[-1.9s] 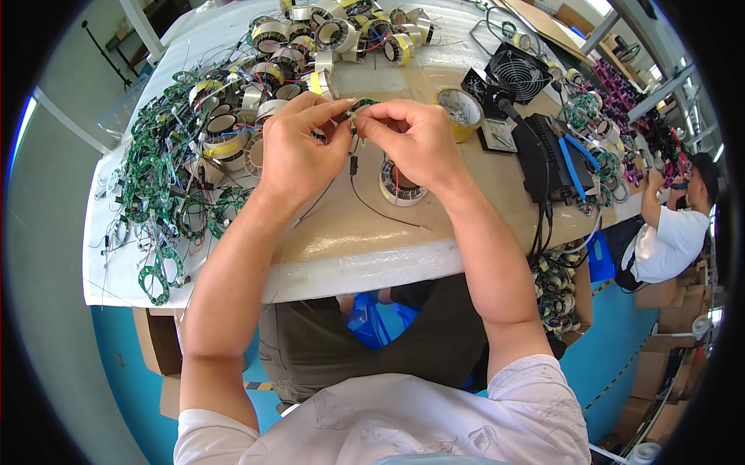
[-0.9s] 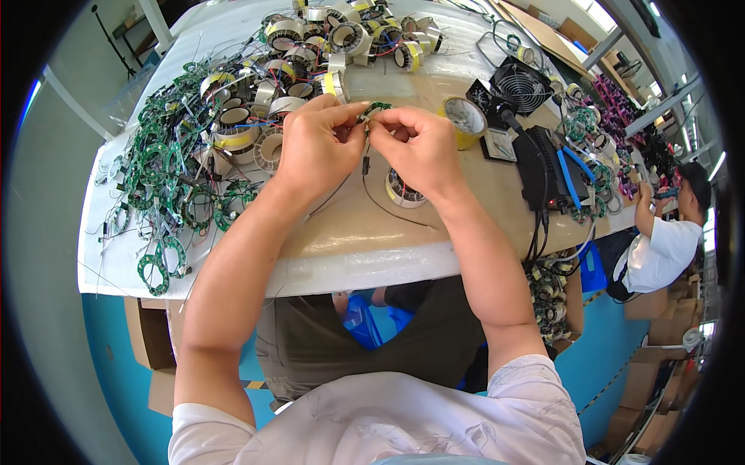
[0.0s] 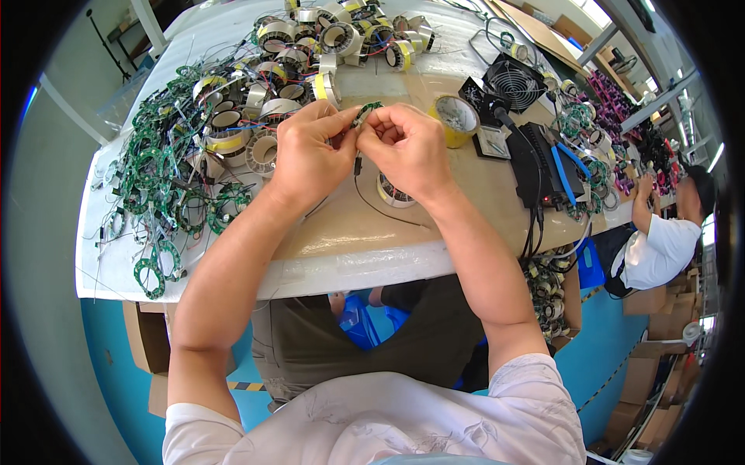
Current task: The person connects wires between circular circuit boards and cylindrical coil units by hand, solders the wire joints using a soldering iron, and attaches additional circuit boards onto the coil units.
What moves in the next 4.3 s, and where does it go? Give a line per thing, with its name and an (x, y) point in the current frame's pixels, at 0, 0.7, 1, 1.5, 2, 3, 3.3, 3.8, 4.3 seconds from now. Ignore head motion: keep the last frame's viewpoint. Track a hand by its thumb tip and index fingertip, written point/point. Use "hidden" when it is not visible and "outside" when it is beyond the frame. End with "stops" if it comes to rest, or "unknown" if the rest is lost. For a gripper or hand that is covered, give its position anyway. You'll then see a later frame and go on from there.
green ring circuit board: (367, 112) (369, 117) (363, 118) (360, 118) (376, 110) (379, 109) (381, 112) (386, 118) (371, 106)
coil unit with yellow tape: (397, 191) (397, 191) (397, 191) (396, 168) (376, 169) stops
right hand: (362, 132)/(369, 125) (393, 124)/(421, 129) (376, 179)/(401, 168) (390, 165)/(390, 157) (371, 138)/(372, 130) (373, 130)/(377, 127) (378, 127)/(382, 108) (384, 125)/(387, 108) (375, 123)/(379, 111)

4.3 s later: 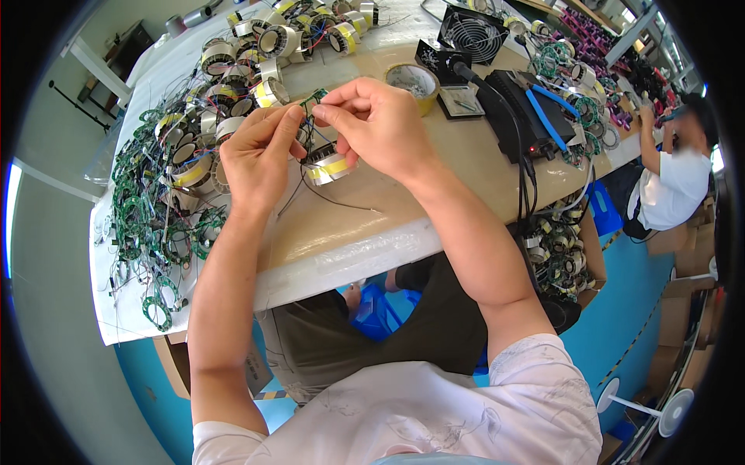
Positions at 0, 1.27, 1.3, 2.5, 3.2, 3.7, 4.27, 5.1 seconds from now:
green ring circuit board: (313, 100) (325, 97) (327, 99) (324, 115) (329, 111) (334, 112) (354, 118) (334, 111)
coil unit with yellow tape: (328, 164) (340, 151) stops
left hand: (297, 112)/(301, 104) (318, 124)/(322, 105) (322, 127)/(328, 108) (274, 109)/(267, 104) (309, 127)/(311, 112) (307, 120)/(303, 118) (329, 126)/(323, 118) (308, 120)/(306, 121)
right hand: (320, 116)/(324, 101) (342, 113)/(347, 115) (345, 115)/(351, 118) (340, 105)/(342, 99) (340, 105)/(343, 98) (348, 104)/(348, 97) (366, 98)/(362, 90) (442, 87)/(432, 90)

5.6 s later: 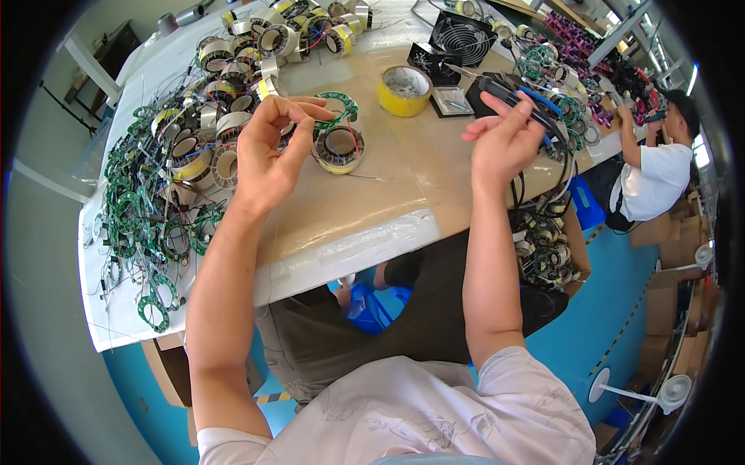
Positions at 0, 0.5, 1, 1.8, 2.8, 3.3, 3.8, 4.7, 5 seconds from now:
soldering iron: (498, 91) (416, 155) (407, 153) (407, 151) (409, 151) (410, 151) (432, 129) (341, 92) (384, 87)
right hand: (521, 101)/(514, 95) (428, 161)/(430, 147) (418, 158)/(419, 143) (419, 157)/(419, 144) (426, 152)/(422, 142) (428, 153)/(422, 142) (432, 139)/(437, 122) (337, 122)/(326, 105) (375, 112)/(372, 83)

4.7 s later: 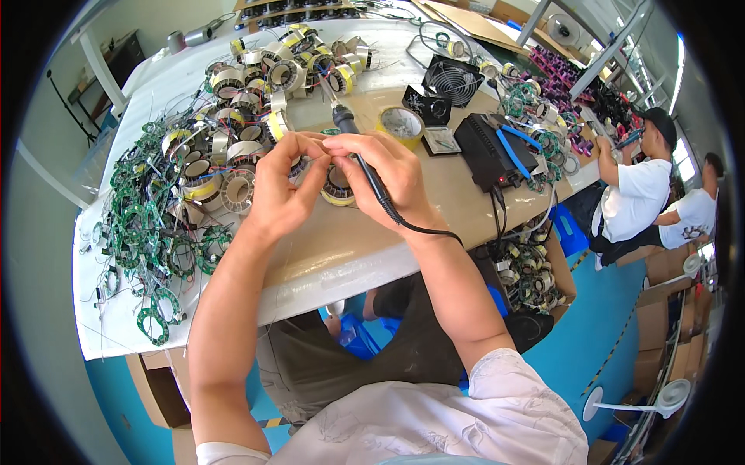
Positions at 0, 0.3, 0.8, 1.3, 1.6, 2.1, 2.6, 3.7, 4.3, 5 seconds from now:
green ring circuit board: (336, 146) (337, 146) (335, 145) (335, 147) (334, 146) (334, 146) hidden (332, 146) (346, 141) (589, 103)
coil unit with yellow tape: (339, 186) (339, 186) (339, 186) (339, 186) (339, 186) (339, 186) (339, 186) (339, 186) (339, 186) (580, 124)
soldering iron: (350, 131) (387, 128) (420, 171) (413, 172) (414, 172) (417, 172) (414, 171) (448, 118) (452, 122) (452, 122)
right hand: (343, 157)/(336, 142) (377, 150)/(377, 124) (443, 171)/(429, 159) (430, 172)/(420, 163) (430, 172)/(420, 162) (436, 171)/(418, 161) (434, 170)/(416, 160) (429, 125)/(426, 123) (335, 161)/(349, 163) (583, 111)/(581, 118)

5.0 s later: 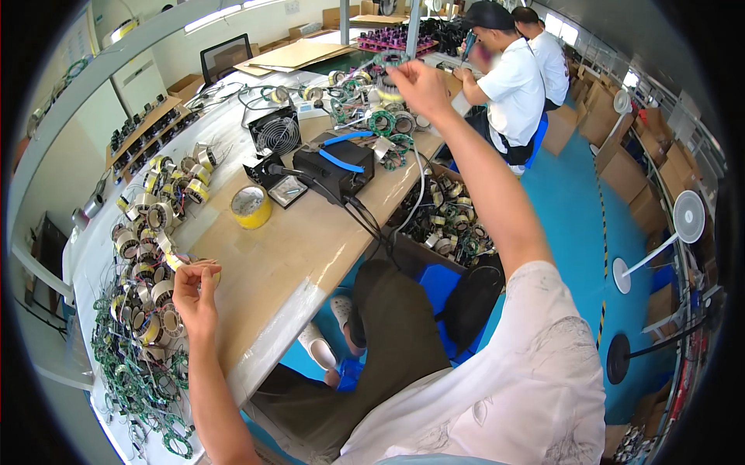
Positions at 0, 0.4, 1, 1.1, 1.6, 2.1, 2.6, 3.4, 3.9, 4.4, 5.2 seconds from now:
right hand: (387, 72)/(395, 78) (393, 99)/(404, 102) (405, 241)/(397, 229) (431, 250)/(424, 234) unknown

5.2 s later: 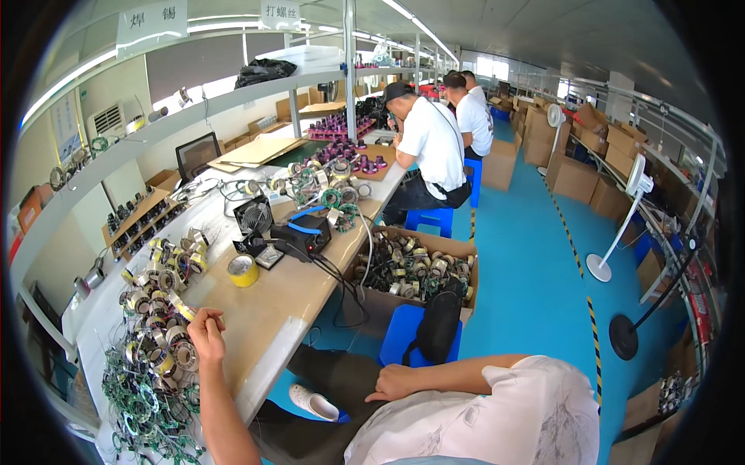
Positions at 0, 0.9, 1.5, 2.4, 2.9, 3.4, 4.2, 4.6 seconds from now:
left hand: (209, 319)/(220, 317) (206, 320)/(216, 318) (206, 320)/(215, 315) (213, 316)/(217, 313) (199, 319)/(203, 312) (203, 317)/(208, 312) stops
right hand: (369, 402)/(391, 394) (366, 401)/(383, 391) (430, 217)/(425, 220) (343, 344)/(351, 344) (340, 347)/(348, 346) (315, 335)/(313, 332) (484, 291)/(346, 270) (465, 249)/(351, 233)

